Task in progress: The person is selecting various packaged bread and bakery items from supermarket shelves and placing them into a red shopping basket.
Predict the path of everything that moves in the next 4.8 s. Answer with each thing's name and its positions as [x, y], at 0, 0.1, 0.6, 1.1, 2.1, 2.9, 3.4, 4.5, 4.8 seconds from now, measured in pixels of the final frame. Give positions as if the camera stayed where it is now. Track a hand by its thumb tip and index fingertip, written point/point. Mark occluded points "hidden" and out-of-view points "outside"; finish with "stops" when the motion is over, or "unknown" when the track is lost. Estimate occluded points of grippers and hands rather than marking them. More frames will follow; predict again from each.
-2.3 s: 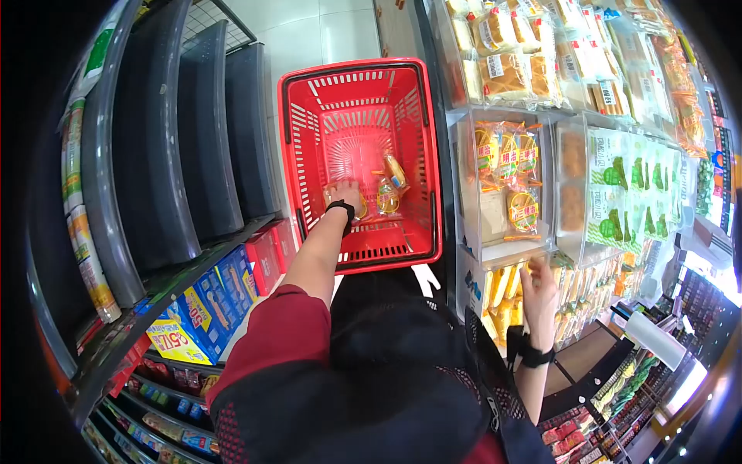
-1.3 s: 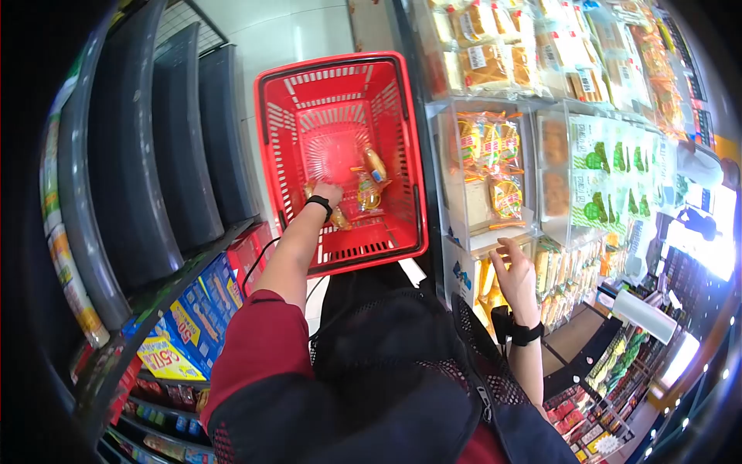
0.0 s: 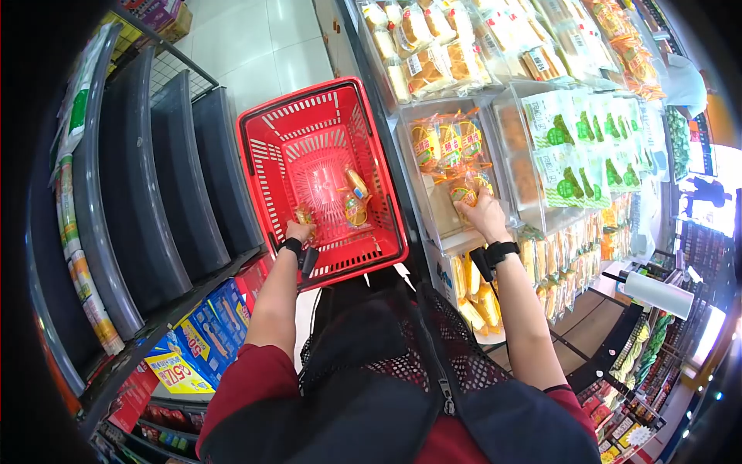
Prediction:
orange-wrapped sandwich bun: [304, 218] [305, 217] [314, 219] [325, 220] [384, 236] [442, 196] stops
orange-wrapped sandwich bun: [357, 184] [357, 184] [357, 184] [357, 184] [357, 184] [357, 184] [358, 173] [390, 222] [456, 193]
left hand: [313, 225]/[294, 223] [318, 224]/[294, 218] [318, 218]/[299, 214] [333, 224]/[306, 219] [375, 232]/[376, 224] [321, 211]/[305, 189] [366, 177]/[344, 177] [379, 224]/[399, 197] [403, 206]/[400, 163]
right hand: [457, 204]/[478, 194] [458, 199]/[482, 191] [463, 208]/[481, 199] [465, 229]/[474, 214] [386, 223]/[373, 217] [440, 216]/[454, 181] [455, 226]/[464, 202] [406, 209]/[390, 203] [453, 213]/[461, 176]

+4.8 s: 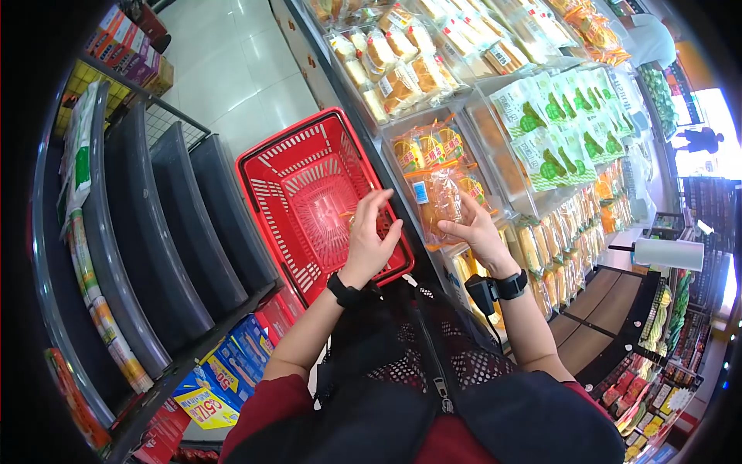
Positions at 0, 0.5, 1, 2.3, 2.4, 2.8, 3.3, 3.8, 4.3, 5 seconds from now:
orange-wrapped sandwich bun: [439, 205] [407, 240] [423, 151] [419, 139] [419, 142] [413, 138] [414, 142] [412, 146] [412, 153] [413, 157]
orange-wrapped sandwich bun: [408, 157] [408, 157] hidden [425, 138] [428, 140] [427, 143] [429, 139] [431, 138] [429, 149] [429, 149]
orange-wrapped sandwich bun: [430, 150] [430, 150] hidden hidden hidden hidden [445, 136] [450, 132] [446, 143] [446, 143]
left hand: [396, 225]/[386, 188] [405, 244]/[410, 230] [380, 226]/[378, 207] [422, 160]/[424, 134] [420, 160]/[423, 134] [423, 151]/[426, 131] [431, 163]/[445, 148] [435, 163]/[437, 145] [423, 173]/[430, 153] [359, 239]/[339, 227]
right hand: [439, 223]/[443, 189] [414, 260]/[424, 220] [430, 163]/[444, 139] [433, 130]/[432, 131] [439, 130]/[435, 129] [440, 121]/[442, 119] [452, 150]/[462, 146] [458, 145]/[459, 143] [469, 152]/[475, 144] [439, 221]/[431, 198]

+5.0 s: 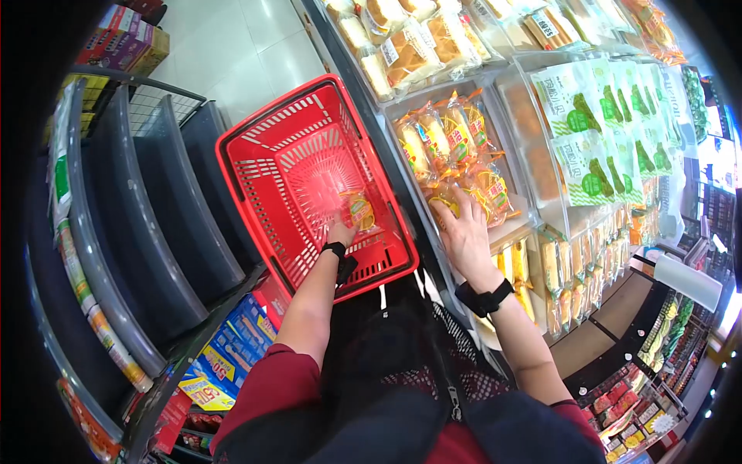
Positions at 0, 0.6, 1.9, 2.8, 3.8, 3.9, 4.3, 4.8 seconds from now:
orange-wrapped sandwich bun: [361, 212] [359, 215] [446, 211] [450, 193] stops
yellow-wrapped cake bar: hidden hidden hidden [504, 302] [501, 323] [511, 329] [453, 346] [352, 215]
left hand: [357, 225]/[335, 210] [359, 214]/[351, 192] [379, 263]/[365, 227] [400, 255]/[402, 237] [452, 352]/[452, 336] [447, 358]/[448, 340] [437, 335]/[445, 311] [345, 203]/[343, 204]
right hand: [447, 228]/[438, 201] [456, 225]/[447, 199] [457, 241]/[468, 216] [516, 263]/[523, 251] [502, 332]/[513, 321] [513, 340]/[525, 328] [483, 360]/[480, 339] [479, 289]/[492, 270]

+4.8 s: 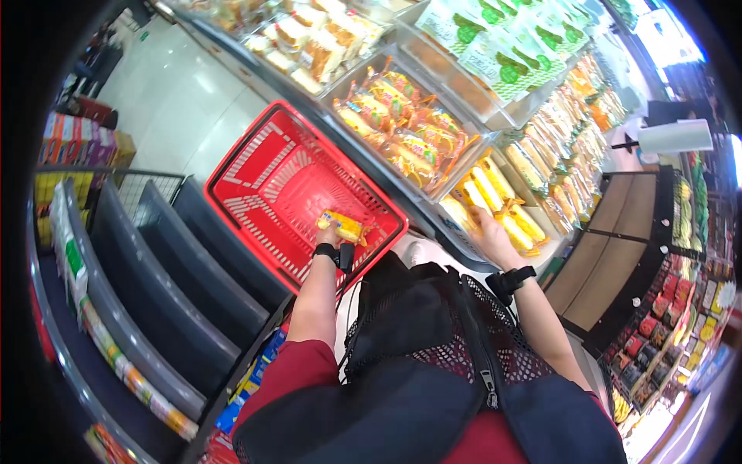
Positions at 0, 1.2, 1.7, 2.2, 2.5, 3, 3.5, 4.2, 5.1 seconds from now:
yellow-wrapped cake bar: [344, 226] hidden [355, 200] stops
yellow-wrapped cake bar: [460, 216] [388, 231] [332, 214] [351, 201] [344, 212] [343, 220] stops
yellow-wrapped cake bar: [515, 231] [515, 231] [515, 231] [515, 231] [510, 220] [534, 218] [362, 228] [335, 221] [331, 231]
yellow-wrapped cake bar: [474, 197] [474, 197] [474, 197] [474, 197] [474, 197] [474, 197] [474, 197] [473, 206] [433, 230]
left hand: [334, 218]/[334, 220] [384, 242]/[394, 228] [334, 209]/[334, 215] [361, 207]/[359, 207] [353, 221]/[344, 218] [362, 213]/[360, 204] [356, 223]/[360, 215] [346, 226]/[337, 224] [417, 253]/[429, 231]
right hand: [468, 231]/[472, 209] [433, 250]/[424, 234] [510, 244]/[509, 236] [521, 237]/[532, 216] [514, 231]/[521, 214] [537, 234]/[549, 219] [466, 217]/[467, 206] [485, 230]/[497, 212] [454, 257]/[446, 238]

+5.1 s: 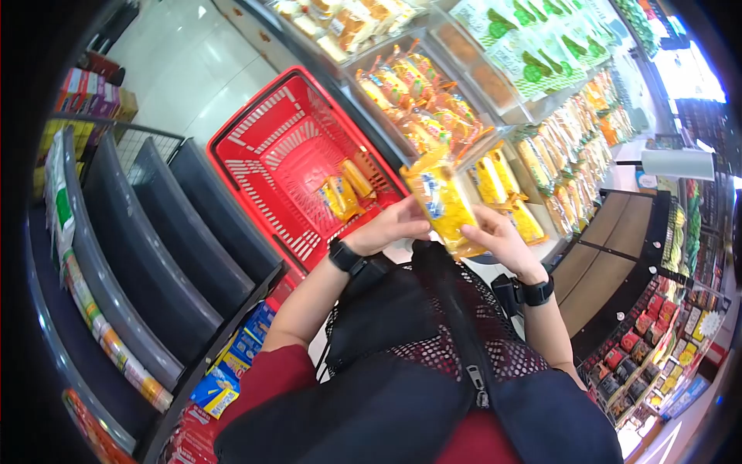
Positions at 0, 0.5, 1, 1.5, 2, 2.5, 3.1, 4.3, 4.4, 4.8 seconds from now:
yellow-wrapped cake bar: [443, 202] [308, 204] [318, 208] [318, 207] [318, 207] [318, 207] [318, 207] [318, 207] hidden hidden
yellow-wrapped cake bar: [489, 182] [489, 182] [485, 173] [487, 211] [502, 213] [372, 204] [314, 203] hidden hidden hidden
yellow-wrapped cake bar: [504, 174] [504, 174] [504, 174] [504, 174] [504, 174] [504, 174] [498, 166] [350, 193] [321, 197] [317, 201]
left hand: [426, 221]/[440, 202] [314, 198]/[314, 200] [324, 210]/[322, 217] [366, 193]/[368, 187] [367, 194]/[369, 189] [369, 198]/[377, 193] [324, 206]/[314, 203] [351, 192]/[354, 186] [326, 195]/[323, 192] [319, 199]/[309, 194]
right hand: [464, 229]/[456, 212] [509, 216]/[513, 205] [487, 191]/[501, 175] [505, 208]/[515, 203] [496, 214]/[506, 197] [440, 201]/[436, 177] [497, 186]/[512, 166] [473, 207]/[470, 196] [498, 206]/[496, 197] [527, 224]/[538, 207]

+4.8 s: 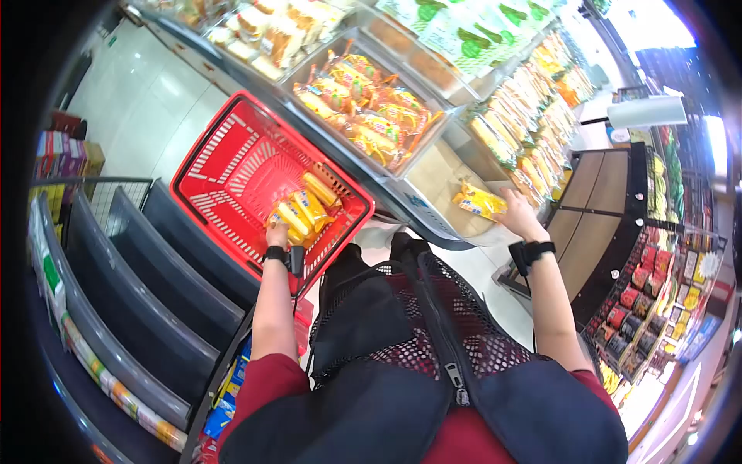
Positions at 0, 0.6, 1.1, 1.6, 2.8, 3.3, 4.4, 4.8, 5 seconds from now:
yellow-wrapped cake bar: [481, 203] [490, 198] [287, 223] [304, 209] [363, 202] [468, 163] [459, 161] stops
left hand: [286, 223]/[276, 220] [323, 217]/[320, 201] [290, 218]/[291, 212] [302, 210]/[288, 211] [362, 213]/[351, 187] [326, 238]/[312, 222] [298, 225]/[295, 222] [313, 215]/[304, 219] [318, 215]/[305, 219]
right hand: [494, 210]/[503, 190] [490, 214]/[500, 199] [406, 233]/[403, 214] [448, 246]/[445, 232] [399, 232]/[394, 174] [472, 181]/[479, 160] [467, 177]/[460, 177] [485, 198]/[478, 198] [494, 214]/[486, 210]

